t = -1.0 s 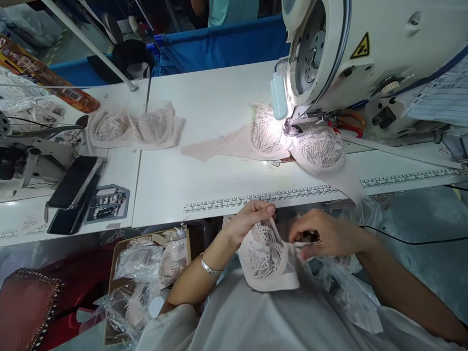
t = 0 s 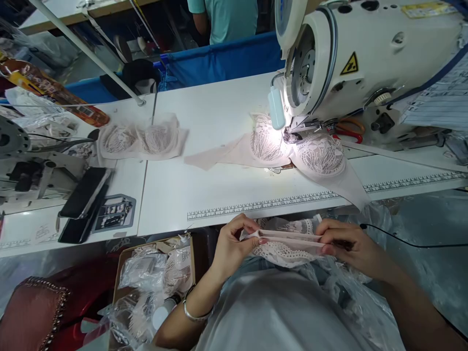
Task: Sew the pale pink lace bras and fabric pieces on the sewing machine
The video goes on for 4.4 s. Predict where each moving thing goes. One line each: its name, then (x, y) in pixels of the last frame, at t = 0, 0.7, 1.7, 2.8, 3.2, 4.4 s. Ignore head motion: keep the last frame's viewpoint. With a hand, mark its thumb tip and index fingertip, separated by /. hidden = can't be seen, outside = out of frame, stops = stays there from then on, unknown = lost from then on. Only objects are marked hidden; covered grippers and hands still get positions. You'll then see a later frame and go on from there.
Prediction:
pale pink lace bra: (285, 248) (284, 234) (292, 237) (290, 237) (290, 238) (290, 242)
small black thread snips: (338, 244) (337, 226) (328, 233) (320, 231) stops
left hand: (269, 237)/(259, 234) (259, 227)/(252, 230) (291, 238)/(286, 246) (294, 231)/(297, 236) (298, 230)/(296, 231) (298, 226)/(296, 236)
right hand: (319, 246)/(321, 255) (315, 221)/(316, 222) (306, 234)/(307, 233) (301, 227)/(303, 227) (300, 223)/(302, 228) (302, 220)/(300, 224)

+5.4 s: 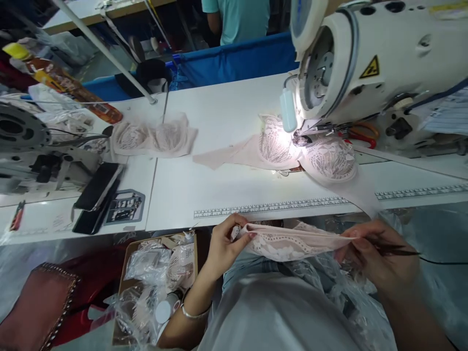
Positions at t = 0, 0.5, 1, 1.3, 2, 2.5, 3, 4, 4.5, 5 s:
pale pink lace bra: (287, 242) (282, 233) (286, 237) (285, 246) (289, 243) (289, 243) (288, 242) (285, 245) (286, 248) (255, 235)
small black thread snips: (391, 249) (345, 223) (379, 222) (324, 246) (330, 229) (317, 241) (316, 246) (314, 254) (326, 249) (309, 240)
left hand: (254, 230)/(249, 229) (252, 230)/(249, 231) (255, 233)/(252, 231) (300, 259)/(300, 245) (302, 237)/(299, 242) (302, 237)/(298, 241) (301, 237)/(297, 241) (280, 228)/(285, 217) (265, 256)/(254, 249) (259, 234)/(263, 228)
right hand: (353, 234)/(351, 236) (322, 220)/(323, 223) (344, 226)/(345, 231) (307, 246)/(310, 254) (314, 227)/(305, 239) (298, 238)/(300, 242) (306, 227)/(305, 236) (298, 260)/(305, 267) (306, 245)/(312, 264) (307, 228)/(297, 231)

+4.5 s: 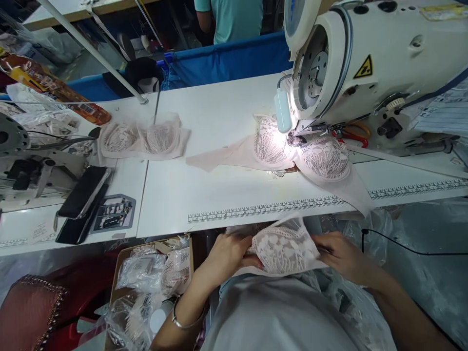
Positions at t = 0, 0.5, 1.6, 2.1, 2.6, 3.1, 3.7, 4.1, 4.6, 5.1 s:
pale pink lace bra: (284, 250) (253, 235) (249, 209) stops
pale pink lace bra: (295, 156) (295, 156) (294, 156) (291, 156) (289, 155) (286, 155) (294, 156) (293, 156) (290, 154) (285, 155)
small black thread snips: (323, 250) (306, 241) (313, 158) (310, 161) (308, 161) (308, 154) (313, 155) (311, 159) stops
left hand: (263, 259)/(252, 252) (256, 235)/(260, 230) (283, 159)/(287, 160) (274, 154)/(282, 158) (273, 149)/(279, 157) (277, 146)/(283, 150) (291, 169)/(293, 155) (286, 166)/(290, 154) (281, 157)/(288, 155) (275, 148)/(281, 153)
right hand: (304, 246)/(310, 266) (305, 229)/(294, 232) (317, 154)/(295, 150) (315, 158)/(292, 152) (310, 159)/(293, 150) (301, 153)/(305, 156) (313, 152)/(295, 150) (317, 157)/(294, 151) (316, 158)/(293, 150) (312, 159)/(292, 151)

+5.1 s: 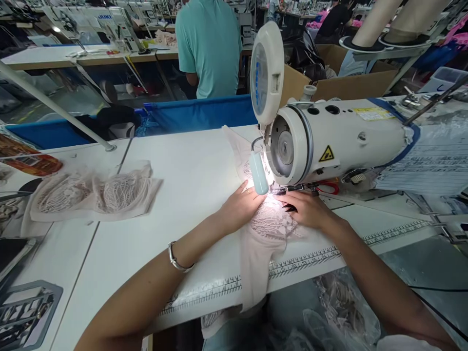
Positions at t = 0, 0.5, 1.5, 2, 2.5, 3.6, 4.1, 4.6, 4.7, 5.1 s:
pale pink lace bra: (266, 205) (260, 202) (249, 197) (247, 194) (244, 190) (240, 180) (238, 174) (228, 177) stops
small black thread snips: (290, 208) (295, 206) (291, 213) (289, 213) (291, 214) (294, 212) (294, 213) (295, 214) (295, 216) (295, 239)
left hand: (255, 199)/(262, 202) (271, 218)/(274, 216) (265, 204)/(269, 205) (265, 203)/(265, 205) (266, 208)/(263, 212) (261, 203)/(270, 204) (258, 196)/(268, 198) (274, 298)/(278, 265) (266, 339)/(264, 316) (209, 218)/(210, 202)
right hand: (293, 206)/(273, 199) (294, 203)/(277, 201) (295, 204)/(272, 205) (293, 204)/(271, 204) (292, 203)/(273, 206) (297, 204)/(279, 207) (296, 205)/(284, 211) (300, 209)/(288, 213) (301, 211)/(288, 216) (299, 234)/(283, 235)

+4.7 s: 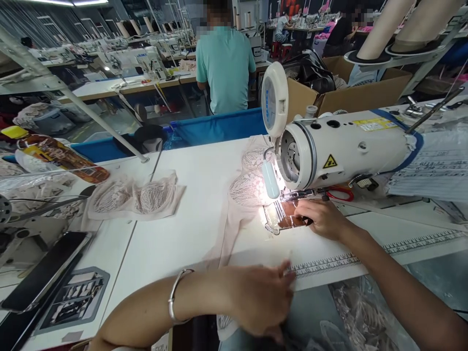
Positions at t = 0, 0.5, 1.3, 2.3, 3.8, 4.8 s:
pale pink lace bra: (133, 200) (133, 200) (198, 258) (284, 281) (272, 250) (278, 255)
small black thread snips: (307, 220) (307, 243) (301, 266) (300, 286) (285, 247) (299, 260)
left hand: (280, 337)/(278, 315) (226, 221)/(226, 206) (170, 266)/(183, 260) (259, 265)/(264, 239) (285, 276)/(278, 293) (252, 220)/(249, 208)
right hand: (313, 216)/(301, 221) (311, 238)/(295, 239) (295, 256)/(275, 256) (282, 281)/(287, 289) (277, 244)/(278, 255) (314, 262)/(303, 268)

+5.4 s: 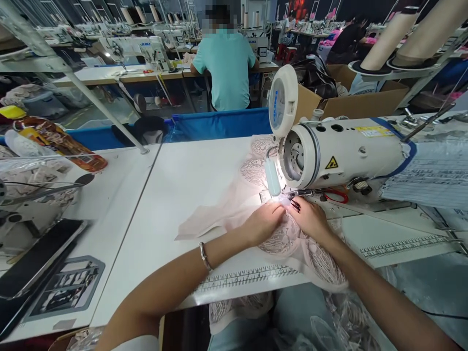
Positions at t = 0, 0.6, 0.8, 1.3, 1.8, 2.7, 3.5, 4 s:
pale pink lace bra: (292, 239) (297, 246) (297, 246) (295, 248) (295, 247) (295, 244) (284, 242) (286, 232)
small black thread snips: (295, 205) (290, 214) (287, 216) (286, 217) (285, 216) (287, 212) (300, 241) (298, 223)
left hand: (281, 217)/(284, 216) (287, 226)/(283, 211) (287, 227)/(284, 214) (285, 225)/(283, 205) (285, 224)/(281, 204) (273, 220)/(277, 221) (281, 227)/(279, 222) (282, 222)/(287, 222)
right hand: (288, 205)/(292, 209) (292, 210)/(287, 209) (293, 211)/(282, 202) (294, 213)/(282, 202) (293, 212)/(281, 202) (298, 212)/(282, 205) (295, 230)/(301, 240) (303, 221)/(284, 204)

